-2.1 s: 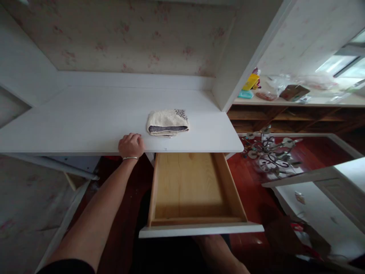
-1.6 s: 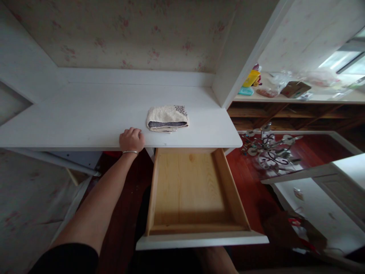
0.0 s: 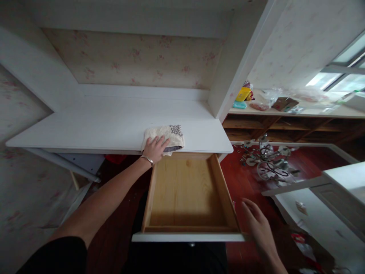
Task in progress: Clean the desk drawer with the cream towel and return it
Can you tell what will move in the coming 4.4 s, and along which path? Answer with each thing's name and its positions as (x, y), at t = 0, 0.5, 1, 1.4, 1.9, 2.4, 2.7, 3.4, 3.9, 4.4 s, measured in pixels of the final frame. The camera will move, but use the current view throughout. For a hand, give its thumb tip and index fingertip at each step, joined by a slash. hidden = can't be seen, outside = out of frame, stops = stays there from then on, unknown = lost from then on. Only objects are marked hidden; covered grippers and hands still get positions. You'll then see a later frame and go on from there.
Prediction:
cream towel with dark pattern: (164, 140) (173, 172) (183, 169) (199, 170) (204, 198) (173, 190) (176, 170) (201, 191) (182, 199) (175, 172)
left hand: (161, 151)/(170, 139) (170, 178)/(177, 171) (188, 186)/(189, 170) (214, 192)/(211, 176) (203, 217)/(215, 216) (170, 204)/(181, 199) (176, 182)/(185, 175) (203, 213)/(211, 209) (178, 218)/(189, 217) (178, 184)/(183, 183)
right hand: (243, 202)/(241, 201) (231, 207)/(229, 207) (231, 206)/(229, 211) (232, 205)/(229, 207) (232, 205)/(230, 207) (232, 206)/(231, 204) (232, 205)/(231, 204) (232, 206)/(231, 204) stops

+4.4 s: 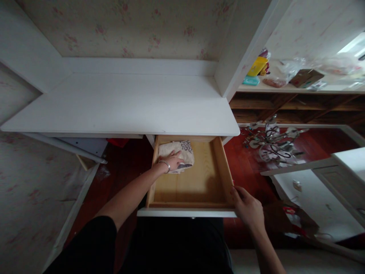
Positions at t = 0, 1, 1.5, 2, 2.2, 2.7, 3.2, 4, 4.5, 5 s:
cream towel with dark pattern: (176, 155) (200, 179) (176, 163) (198, 153) (203, 165) (187, 182) (176, 162) (165, 149) (193, 145) (214, 157)
left hand: (180, 168)/(184, 166) (200, 195)/(210, 196) (169, 177)/(183, 172) (195, 170)/(208, 164) (202, 187)/(216, 182) (179, 202)/(193, 196) (177, 180)/(184, 166) (168, 152)/(166, 147) (199, 150)/(195, 145) (217, 170)/(220, 161)

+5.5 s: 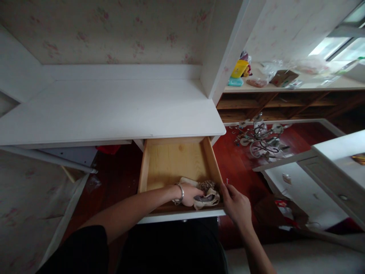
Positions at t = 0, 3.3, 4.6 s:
cream towel with dark pattern: (201, 193) (206, 181) (156, 157)
left hand: (192, 205)/(201, 202) (206, 195)/(213, 186) (155, 158)/(158, 159)

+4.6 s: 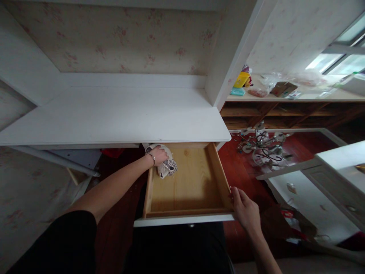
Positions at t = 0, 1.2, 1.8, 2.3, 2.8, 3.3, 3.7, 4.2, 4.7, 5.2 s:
cream towel with dark pattern: (163, 161) (193, 151) (214, 185) (190, 197) (162, 174) (170, 161) (167, 168) (171, 153) (204, 153) (213, 194)
left hand: (162, 162)/(165, 163) (203, 158)/(201, 149) (213, 197)/(218, 193) (183, 208)/(188, 208) (162, 181)/(159, 183) (163, 163)/(171, 162) (164, 167)/(165, 162) (178, 153)/(175, 146) (211, 162)/(211, 152) (207, 207)/(213, 205)

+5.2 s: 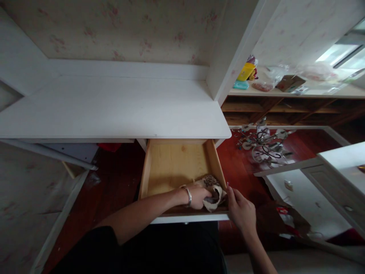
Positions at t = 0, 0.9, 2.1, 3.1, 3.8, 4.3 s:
cream towel with dark pattern: (209, 193) hidden (147, 153) (149, 192) (219, 212) (218, 171)
right hand: (229, 189)/(225, 194) (228, 190)/(226, 196) (225, 191)/(224, 193) (219, 196)/(221, 199) (257, 197)/(246, 193) (251, 194)/(243, 201)

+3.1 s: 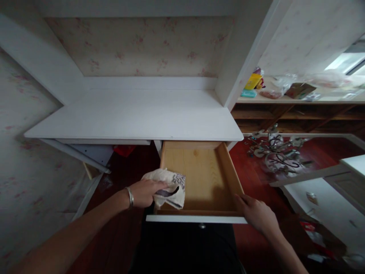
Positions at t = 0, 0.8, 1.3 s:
cream towel with dark pattern: (167, 188) (238, 207) (232, 171)
left hand: (153, 195)/(169, 189) (222, 208)/(227, 208) (231, 177)/(242, 177)
right hand: (235, 196)/(237, 201) (276, 195)/(263, 193) (269, 192)/(261, 200)

